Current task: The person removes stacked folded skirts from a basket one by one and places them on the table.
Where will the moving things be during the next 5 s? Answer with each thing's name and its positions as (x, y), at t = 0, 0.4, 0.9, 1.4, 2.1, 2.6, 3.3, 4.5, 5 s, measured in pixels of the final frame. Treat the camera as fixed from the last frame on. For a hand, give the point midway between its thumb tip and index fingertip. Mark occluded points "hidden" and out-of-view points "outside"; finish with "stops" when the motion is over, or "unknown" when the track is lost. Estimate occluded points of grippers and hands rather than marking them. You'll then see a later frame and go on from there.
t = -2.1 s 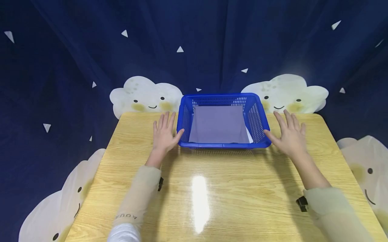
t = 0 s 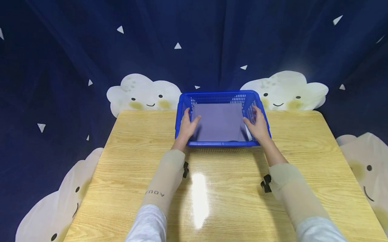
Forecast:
left hand: (195, 111) (196, 112) (196, 112) (198, 114) (201, 116) (201, 118) (202, 117) (201, 116) (199, 114)
right hand: (250, 112) (248, 112) (247, 112) (245, 114) (241, 118) (241, 119) (241, 119) (241, 117) (241, 115)

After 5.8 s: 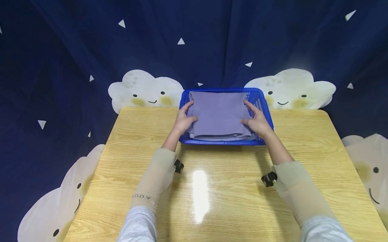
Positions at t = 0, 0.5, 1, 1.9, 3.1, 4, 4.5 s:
folded purple skirt: (218, 116) (216, 115) (213, 118) (206, 127) (196, 141) (187, 151) (185, 155)
left hand: (197, 110) (194, 109) (190, 111) (183, 121) (172, 134) (163, 144) (161, 149)
right hand: (244, 110) (242, 111) (240, 113) (233, 122) (223, 138) (215, 150) (211, 155)

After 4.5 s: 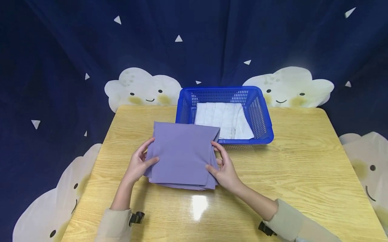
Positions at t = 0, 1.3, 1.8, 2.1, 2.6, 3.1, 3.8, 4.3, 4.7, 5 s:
folded purple skirt: (183, 155) (178, 169) stops
left hand: (159, 148) (154, 163) (154, 166) stops
right hand: (210, 155) (204, 169) stops

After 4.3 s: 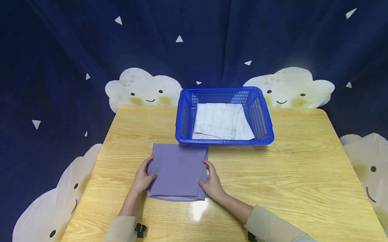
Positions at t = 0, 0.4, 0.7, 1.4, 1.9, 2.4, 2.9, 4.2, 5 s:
left hand: (157, 166) (158, 166) (158, 166) (157, 166) (155, 164) (163, 157) (175, 148) (196, 121) (201, 112)
right hand: (202, 171) (202, 170) (202, 171) (203, 171) (209, 171) (217, 160) (226, 148) (242, 122) (241, 116)

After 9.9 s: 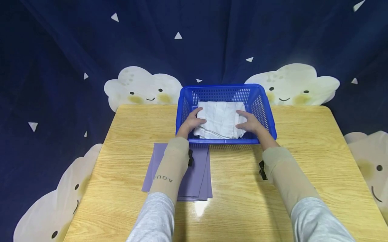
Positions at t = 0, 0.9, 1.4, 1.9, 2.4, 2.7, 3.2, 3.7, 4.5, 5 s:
folded white skirt: (221, 120) (221, 120) (221, 119) (222, 118) (223, 116) (224, 115) (226, 114) (228, 112) (232, 110) (236, 112)
left hand: (206, 114) (206, 113) (206, 112) (206, 111) (206, 110) (207, 108) (208, 106) (209, 105) (212, 103) (214, 104)
right hand: (238, 118) (239, 117) (239, 117) (240, 116) (242, 114) (244, 113) unknown

